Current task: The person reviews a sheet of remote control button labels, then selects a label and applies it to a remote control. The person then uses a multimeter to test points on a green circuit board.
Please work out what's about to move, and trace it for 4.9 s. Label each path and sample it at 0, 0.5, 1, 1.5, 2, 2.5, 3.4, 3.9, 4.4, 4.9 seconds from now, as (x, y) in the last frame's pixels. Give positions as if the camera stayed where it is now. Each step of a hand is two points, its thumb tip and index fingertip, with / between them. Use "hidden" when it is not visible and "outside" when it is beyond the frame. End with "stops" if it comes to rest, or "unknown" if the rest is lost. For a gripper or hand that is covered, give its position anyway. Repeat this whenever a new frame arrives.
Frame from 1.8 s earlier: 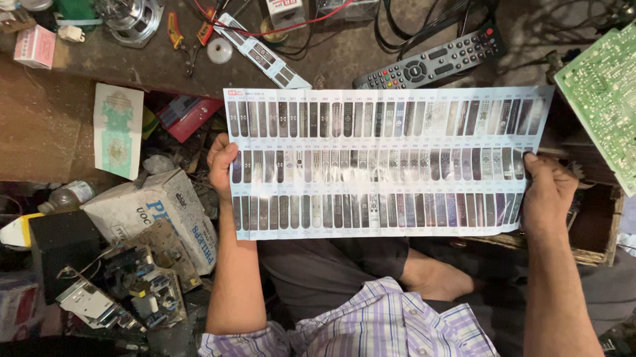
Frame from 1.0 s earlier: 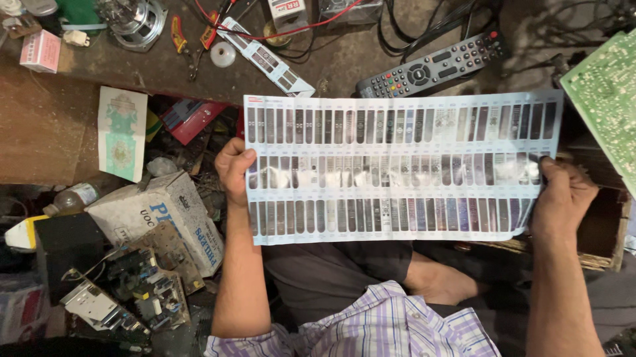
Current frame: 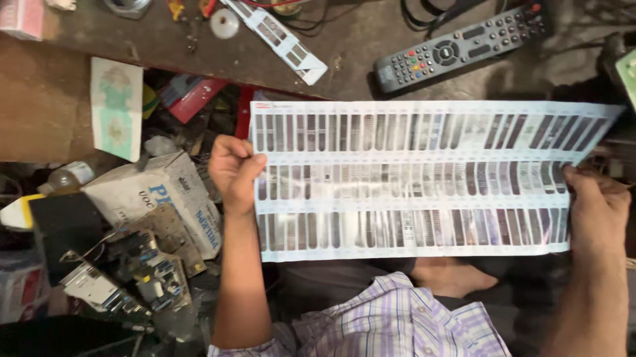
printed remote control chart sheet: (417, 179) (403, 169) (394, 166) (387, 168) (389, 144) (390, 148) (401, 136) (403, 132) (392, 131) (395, 119)
left hand: (263, 155)/(243, 151) (259, 146)/(253, 141) (266, 150)/(267, 137) (266, 166)/(263, 139) (248, 157)/(246, 102) (256, 159)/(246, 98) (278, 159)/(273, 123) (277, 157)/(274, 129) (256, 156)/(253, 118) (260, 158)/(247, 111)
right hand: (571, 177)/(563, 178) (563, 175)/(575, 173) (546, 186)/(541, 172) (534, 204)/(543, 159) (550, 190)/(555, 116) (542, 186)/(553, 122) (545, 182)/(573, 119) (553, 183)/(586, 118) (541, 178)/(568, 136) (550, 162)/(569, 146)

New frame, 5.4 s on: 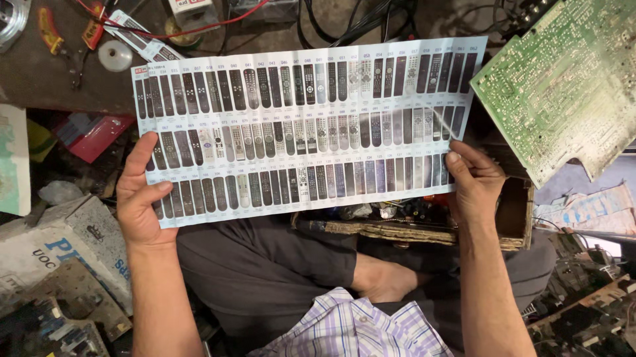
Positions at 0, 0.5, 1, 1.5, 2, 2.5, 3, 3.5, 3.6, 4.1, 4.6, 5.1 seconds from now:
printed remote control chart sheet: (306, 134) (306, 132) (300, 133) (299, 135) (295, 143) (296, 145) (298, 157) (301, 156) (302, 156) (311, 161) (320, 169) (318, 170)
left hand: (168, 187)/(153, 136) (161, 187)/(152, 131) (153, 181)/(153, 129) (171, 178)/(156, 130) (173, 179)/(151, 131) (173, 180)/(151, 132) (166, 187)/(154, 135) (142, 179)/(152, 138) (135, 181)/(154, 139) (159, 177)/(165, 144) (189, 189)/(175, 152) (185, 189)/(170, 149)
right hand: (450, 158)/(456, 144) (451, 157)/(454, 145) (449, 157)/(446, 144) (439, 164)/(444, 144) (441, 176)/(447, 142) (437, 178)/(449, 140) (441, 175)/(458, 138) (449, 175)/(457, 135) (450, 176)/(457, 136) (450, 173)/(457, 135) stops

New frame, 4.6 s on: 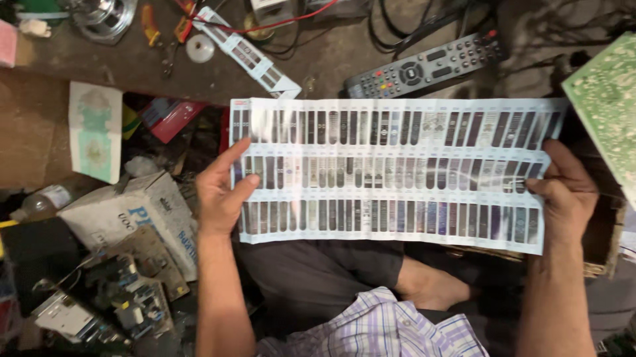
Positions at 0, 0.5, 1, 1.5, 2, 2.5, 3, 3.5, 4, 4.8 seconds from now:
printed remote control chart sheet: (383, 172) (381, 172) (375, 164) (381, 168) (383, 168) (384, 166) (388, 165) (377, 159) (368, 136) (383, 125)
left hand: (256, 180)/(246, 144) (253, 180)/(243, 141) (255, 179)/(242, 140) (254, 179)/(241, 140) (255, 180)/(243, 141) (258, 178)/(245, 139) (261, 182)/(250, 138) (253, 188)/(239, 134) (237, 187)/(218, 130) (259, 175)/(236, 128)
right hand: (535, 186)/(546, 148) (534, 186)/(548, 148) (504, 174)/(536, 140) (523, 177)/(543, 141) (530, 181)/(554, 140) (536, 180)/(548, 138) (546, 186)/(539, 170) (522, 175)/(537, 135) (516, 170)/(528, 164) (524, 170)/(532, 165)

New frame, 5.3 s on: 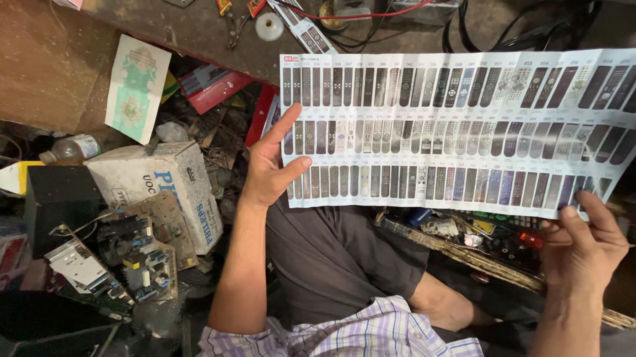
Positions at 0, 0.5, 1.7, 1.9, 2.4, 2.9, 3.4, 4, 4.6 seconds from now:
printed remote control chart sheet: (437, 138) (438, 138) (434, 139) (435, 140) (435, 140) (428, 141) (426, 156) (423, 156) (420, 158)
left hand: (309, 161)/(298, 109) (306, 161)/(297, 107) (300, 162)/(292, 106) (301, 162)/(293, 106) (307, 160)/(294, 107) (308, 154)/(297, 106) (300, 159)/(296, 107) (299, 155)/(298, 105) (293, 158)/(289, 103)
right hand: (565, 212)/(579, 205) (563, 210)/(578, 200) (552, 205)/(562, 199) (552, 205)/(563, 199) (556, 211)/(569, 204) (536, 225)/(580, 192) (543, 244)/(589, 195) (536, 251)/(588, 196) (529, 245)/(576, 194)

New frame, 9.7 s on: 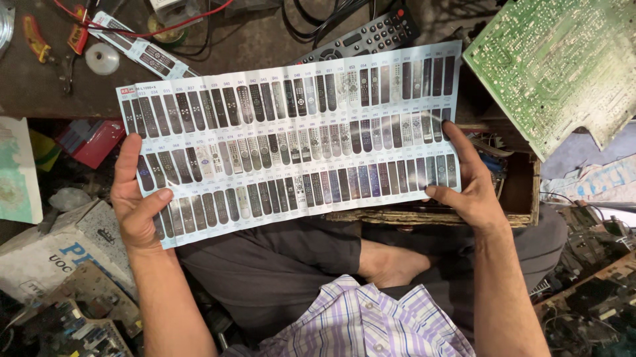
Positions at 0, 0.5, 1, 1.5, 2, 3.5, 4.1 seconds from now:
printed remote control chart sheet: (297, 146) (297, 146) (295, 145) (309, 151) (296, 163) (306, 175) (301, 167)
left hand: (169, 193)/(135, 136) (168, 192)/(134, 137) (166, 193)/(133, 136) (174, 212)/(143, 155) (203, 211)/(176, 154) (256, 232)/(229, 161) (230, 211)/(203, 149)
right hand: (429, 192)/(448, 127) (430, 192)/(449, 126) (426, 193)/(447, 128) (506, 166)/(525, 155) (414, 184)/(432, 150) (351, 191)/(380, 144) (383, 170)/(397, 145)

